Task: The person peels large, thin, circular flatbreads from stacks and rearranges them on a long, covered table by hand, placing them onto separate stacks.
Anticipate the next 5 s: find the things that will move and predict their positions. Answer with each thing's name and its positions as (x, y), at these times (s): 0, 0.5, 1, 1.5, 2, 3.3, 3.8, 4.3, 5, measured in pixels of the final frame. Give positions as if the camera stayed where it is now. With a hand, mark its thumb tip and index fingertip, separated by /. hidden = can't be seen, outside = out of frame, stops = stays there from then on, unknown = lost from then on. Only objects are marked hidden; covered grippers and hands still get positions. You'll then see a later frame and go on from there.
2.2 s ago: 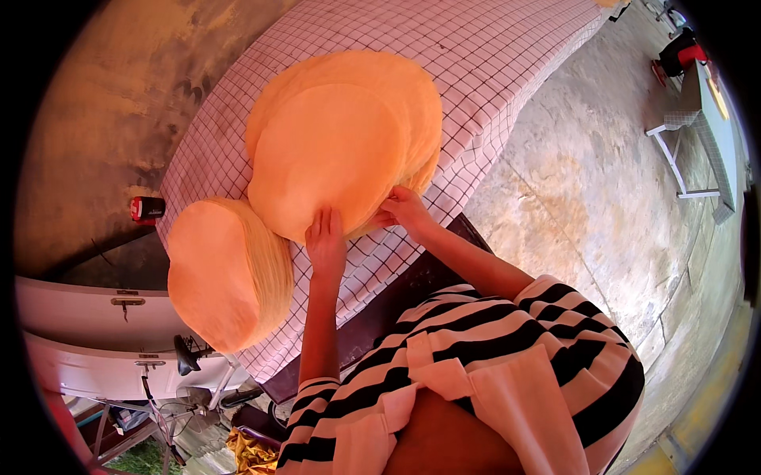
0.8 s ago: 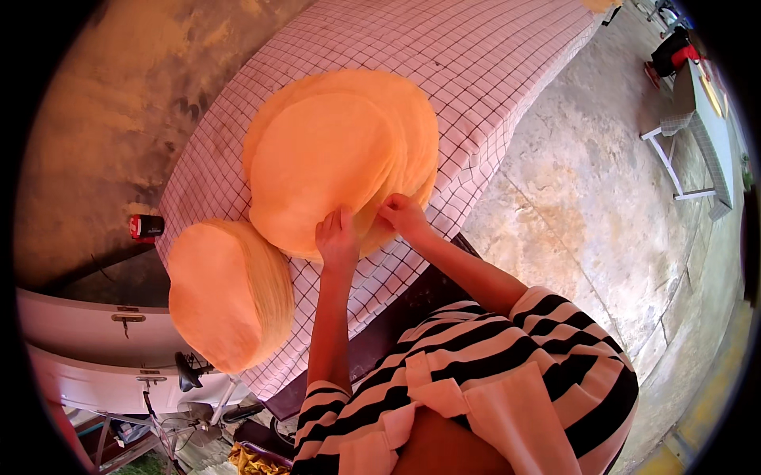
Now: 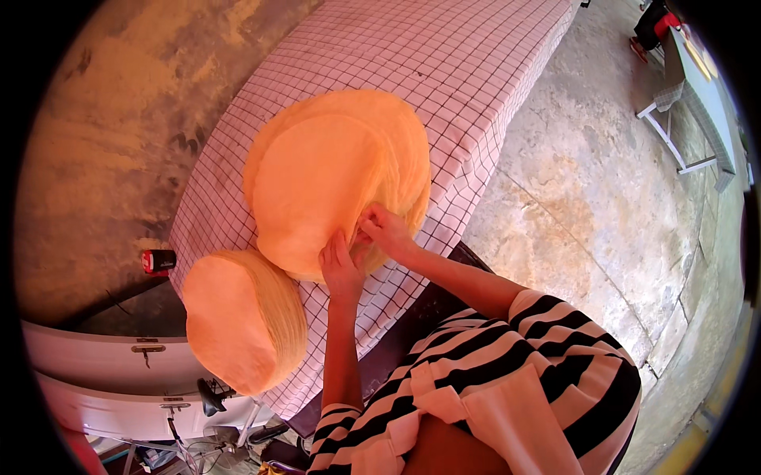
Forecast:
bunch of thin round flatbreads: (319, 192) (267, 164) (316, 198) (314, 198) (312, 198) (332, 169) (363, 213) (363, 207) (343, 173)
left hand: (350, 247)/(341, 232) (275, 220)/(275, 205) (338, 254)/(337, 239) (336, 253)/(334, 239) (339, 253)/(335, 240) (338, 263)/(337, 248) (325, 289)/(319, 281) (318, 263)/(307, 258) (284, 237)/(278, 228)
right hand: (361, 218)/(364, 222) (398, 208)/(399, 207) (385, 213)/(387, 208) (393, 199)/(398, 192) (386, 199)/(388, 197) (445, 147)/(408, 158) (429, 211)/(431, 202) (427, 202)/(435, 198) (430, 174)/(429, 164)

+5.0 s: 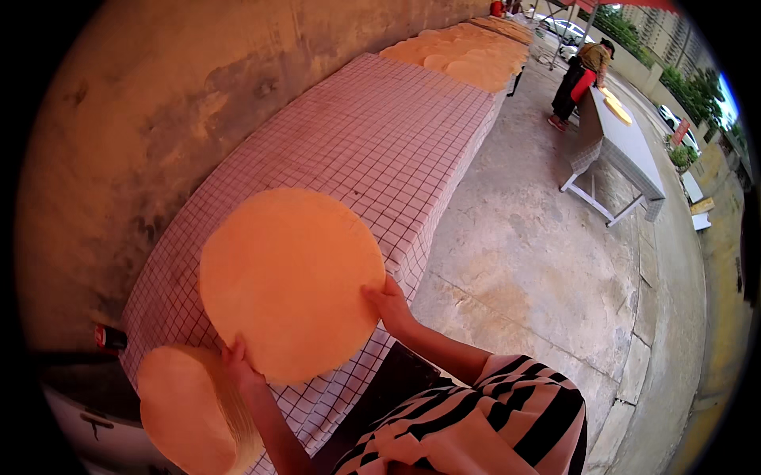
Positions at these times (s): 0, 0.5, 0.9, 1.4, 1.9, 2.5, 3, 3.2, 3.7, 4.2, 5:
bunch of thin round flatbreads: (291, 285) (309, 301) (331, 294) (334, 290) (333, 287) (228, 352) (188, 419) (187, 421) (182, 414) stops
left hand: (240, 338)/(234, 330) (267, 345)/(266, 345) (312, 355)/(311, 349) (278, 307)/(281, 318) (271, 292)/(278, 298) (173, 387)/(178, 382) (202, 469)/(206, 469) (207, 472)/(212, 472) outside (206, 463)/(195, 462) (302, 370)/(295, 364)
right hand: (365, 287)/(365, 278) (375, 285)/(378, 281) (386, 239)/(382, 232) (394, 247)/(393, 246) (397, 253)/(393, 248) (261, 248)/(250, 226) (175, 344)/(176, 333) (168, 351)/(167, 339) (171, 337)/(170, 318) (195, 372)/(191, 347) (327, 323)/(330, 329)

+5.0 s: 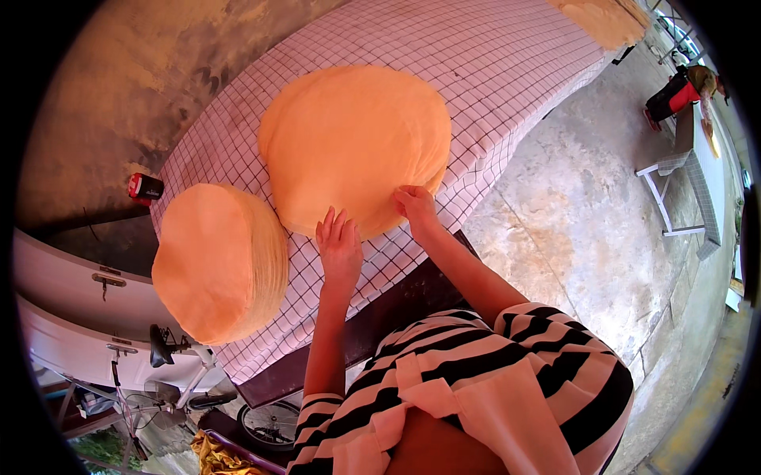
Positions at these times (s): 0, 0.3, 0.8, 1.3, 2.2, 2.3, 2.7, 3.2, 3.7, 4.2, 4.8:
bunch of thin round flatbreads: (351, 157) (351, 156) (302, 130) (340, 167) (344, 129) (325, 113) (339, 108) (347, 143) (323, 103) (340, 156) (339, 156)
left hand: (355, 230)/(350, 221) (380, 201)/(372, 187) (316, 149)/(318, 147) (349, 228)/(349, 214) (325, 156)/(325, 149) (283, 121)/(283, 113) (327, 165)/(333, 149) (358, 208)/(360, 195) (293, 111)/(294, 106) (357, 200)/(360, 187) (371, 201)/(367, 186)
right hand: (397, 186)/(398, 195) (389, 185)/(386, 192) (408, 193)/(410, 191) (394, 199)/(397, 198) (430, 165)/(427, 167) (423, 166)/(421, 168) (408, 163)/(410, 164) (396, 166)/(396, 167) (416, 153)/(412, 160) (415, 179)/(414, 179) (387, 179)/(389, 184)

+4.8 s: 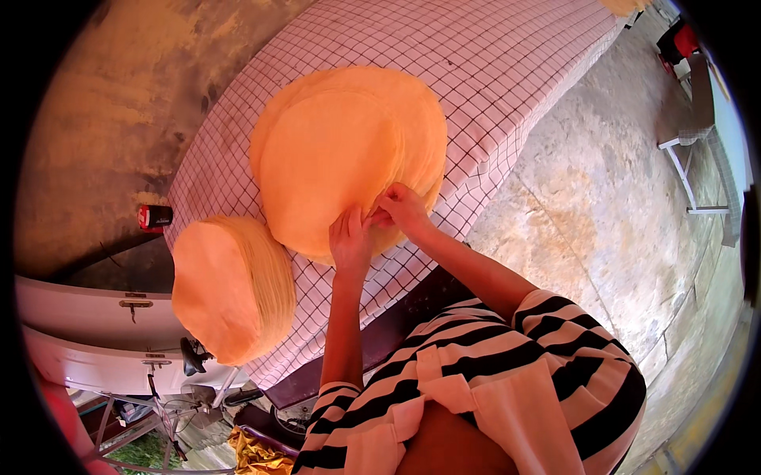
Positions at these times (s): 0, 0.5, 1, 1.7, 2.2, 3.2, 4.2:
bunch of thin round flatbreads: (328, 175) (291, 114) (330, 169) (303, 100) (352, 138) (328, 96) (333, 85)
left hand: (365, 221)/(358, 208) (249, 165)/(250, 147) (357, 218)/(355, 201) (261, 156)/(261, 142) (368, 197)/(371, 183) (307, 142)/(309, 130) (299, 129)/(302, 120)
right hand: (378, 197)/(381, 201) (409, 168)/(409, 171) (395, 174)/(395, 181) (428, 135)/(423, 139) (433, 145)/(428, 148) (438, 138)/(438, 137) (441, 134)/(438, 136)

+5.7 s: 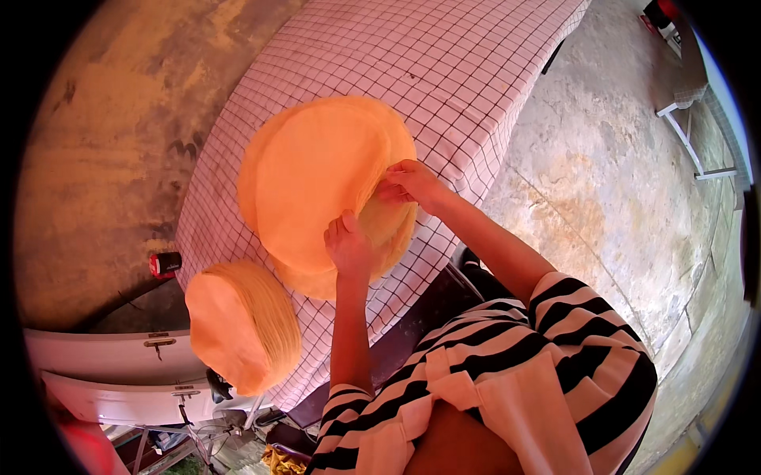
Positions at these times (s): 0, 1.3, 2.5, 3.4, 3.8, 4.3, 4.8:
bunch of thin round flatbreads: (319, 184) (332, 178) (358, 206) (384, 205) (383, 203) (383, 207) (328, 192)
left hand: (344, 215)/(339, 208) (396, 208)/(382, 195) (326, 289)/(317, 279) (367, 280)/(355, 276) (331, 267)/(324, 272) (343, 251)/(332, 254) (313, 270)/(299, 262)
right hand: (392, 169)/(394, 172) (399, 154)/(398, 160) (428, 179)/(447, 150) (467, 151)/(471, 150) (465, 150)/(470, 139) (462, 171)/(470, 153) (424, 127)/(425, 105)

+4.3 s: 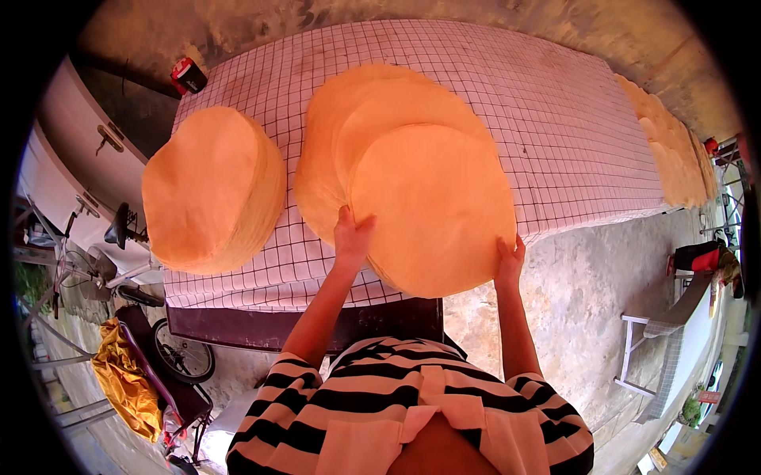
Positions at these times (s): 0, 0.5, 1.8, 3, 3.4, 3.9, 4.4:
bunch of thin round flatbreads: (432, 210) (431, 163) (418, 167) (412, 196) (410, 196) (399, 206) (400, 205)
left hand: (378, 213)/(363, 207) (365, 206)/(355, 188) (325, 194)/(318, 179) (328, 216)/(330, 220) (329, 223)/(331, 226) (326, 225)/(323, 231) (341, 230)/(334, 226)
right hand: (501, 236)/(511, 230) (522, 190)/(529, 177) (502, 163)/(511, 146) (483, 185)/(486, 187) (485, 180)/(489, 177) (479, 223)/(486, 218) (479, 217)/(482, 219)

